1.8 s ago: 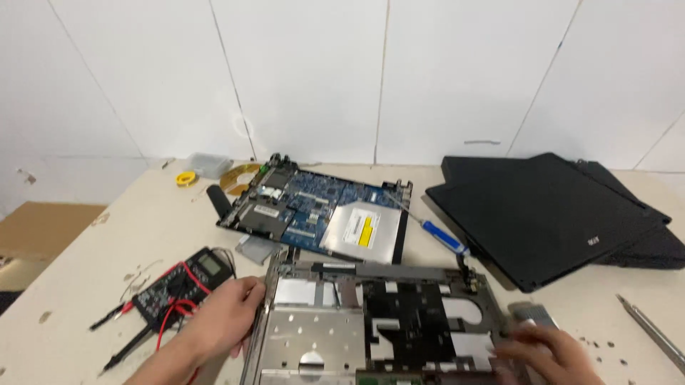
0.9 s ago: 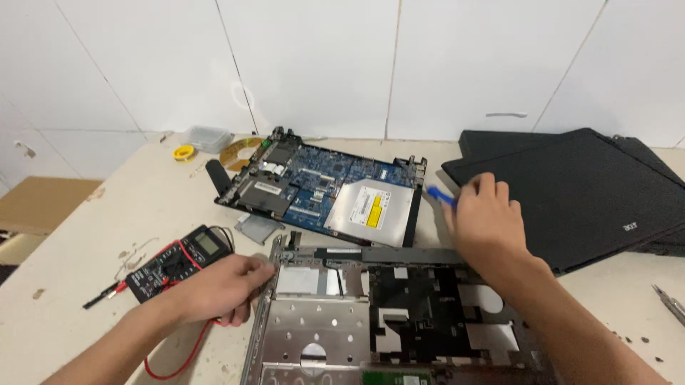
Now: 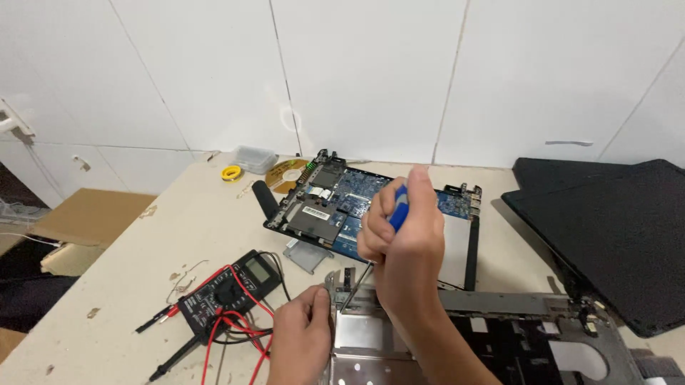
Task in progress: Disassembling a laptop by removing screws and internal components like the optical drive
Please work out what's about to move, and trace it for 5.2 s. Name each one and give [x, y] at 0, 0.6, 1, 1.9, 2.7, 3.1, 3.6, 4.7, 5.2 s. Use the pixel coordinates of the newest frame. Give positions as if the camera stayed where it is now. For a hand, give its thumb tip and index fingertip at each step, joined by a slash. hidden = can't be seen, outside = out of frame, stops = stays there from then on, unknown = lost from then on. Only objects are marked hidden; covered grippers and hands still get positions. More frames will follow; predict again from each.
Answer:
blue-handled screwdriver: [392, 227] [387, 240] [398, 235] [393, 243] [347, 258] [353, 260] [349, 263] [360, 263] [361, 260]
gray metal laptop palmrest frame: [476, 353] [481, 354] [481, 355] [482, 355] [471, 363] [473, 367] [491, 366] [489, 366] [496, 367]
left hand: [324, 293]/[324, 322] [325, 294]/[324, 326] [325, 295]/[324, 326] [325, 295]/[322, 327] [334, 304]/[333, 327] [335, 306]/[337, 324] [335, 305]/[334, 325] [350, 334]/[345, 333] [351, 333]/[343, 333]
right hand: [418, 174]/[390, 214] [403, 193]/[380, 235] [419, 189]/[393, 230] [408, 203]/[385, 251] [333, 202]/[323, 224] [348, 204]/[325, 232] [342, 212]/[323, 228] [355, 199]/[355, 241] [371, 199]/[343, 236]

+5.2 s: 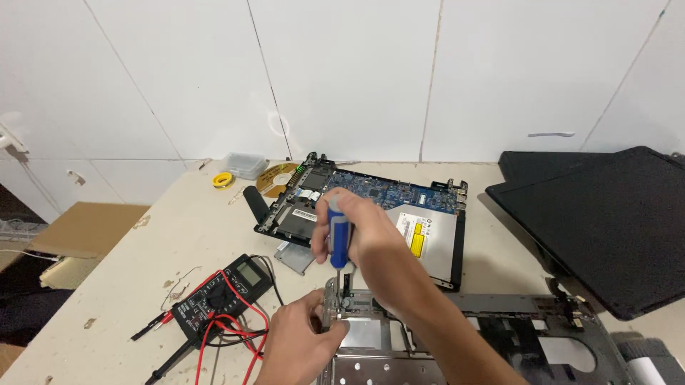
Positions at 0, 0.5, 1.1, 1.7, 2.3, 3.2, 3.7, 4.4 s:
blue-handled screwdriver: [339, 253] [339, 252] [336, 251] [424, 207] [436, 211] [411, 207] [479, 191] [408, 216]
gray metal laptop palmrest frame: [476, 351] [475, 351] [473, 350] [462, 349] [460, 350] [454, 350] [461, 353] [455, 356]
left hand: [337, 326]/[329, 326] [337, 326]/[328, 327] [337, 326]/[322, 329] [334, 320]/[332, 318] [332, 319]/[331, 319] [339, 304]/[331, 321] stops
right hand: [340, 193]/[315, 230] [327, 194]/[328, 223] [329, 193]/[316, 225] [436, 130]/[402, 145] [444, 136]/[429, 177] [403, 158]/[408, 199] [484, 115]/[482, 166] [393, 175]/[402, 207]

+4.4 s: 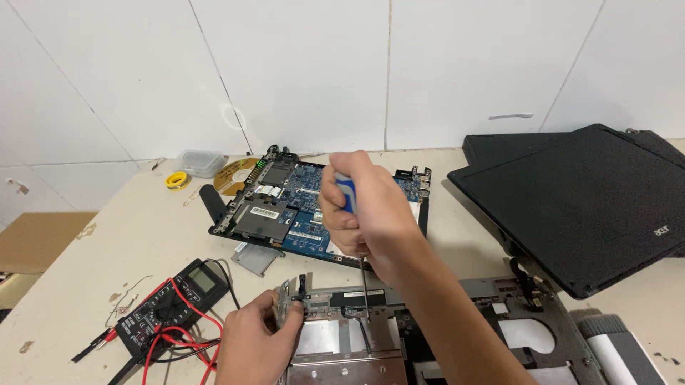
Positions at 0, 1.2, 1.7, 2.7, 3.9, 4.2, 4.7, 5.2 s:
blue-handled screwdriver: [351, 209] [374, 259] [377, 260] [498, 228] outside outside outside outside
gray metal laptop palmrest frame: [417, 348] [424, 362] [427, 366] [428, 355] [418, 351] [418, 351] [417, 352] [411, 348]
left hand: [296, 305]/[285, 327] [299, 309]/[287, 330] [297, 310]/[285, 333] [298, 306]/[286, 328] [293, 305]/[278, 329] [293, 303]/[275, 329] [293, 302]/[276, 330] [287, 300]/[265, 326]
right hand: [333, 165]/[343, 199] [387, 201]/[359, 233] [373, 198]/[355, 219] [527, 176]/[493, 222] outside outside outside outside

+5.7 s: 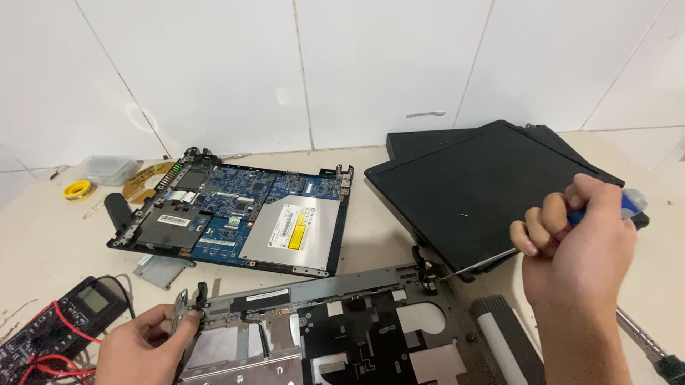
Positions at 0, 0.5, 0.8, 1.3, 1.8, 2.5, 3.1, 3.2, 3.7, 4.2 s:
blue-handled screwdriver: [565, 224] [558, 224] [544, 227] [531, 227] [526, 229] [390, 287] [393, 288] [392, 289] [368, 293] [387, 283]
left hand: [194, 313]/[176, 341] [193, 311]/[167, 340] [193, 307]/[194, 326] [192, 309]/[188, 334] [191, 311]/[177, 343] [192, 313]/[184, 343] stops
right hand: [572, 186]/[583, 217] [562, 188]/[574, 220] [546, 188]/[563, 226] [532, 188]/[547, 226] [529, 187]/[540, 224] [386, 215]/[355, 257] [390, 214]/[388, 274] [391, 211]/[390, 264] [352, 246]/[357, 272] [377, 231]/[383, 264]

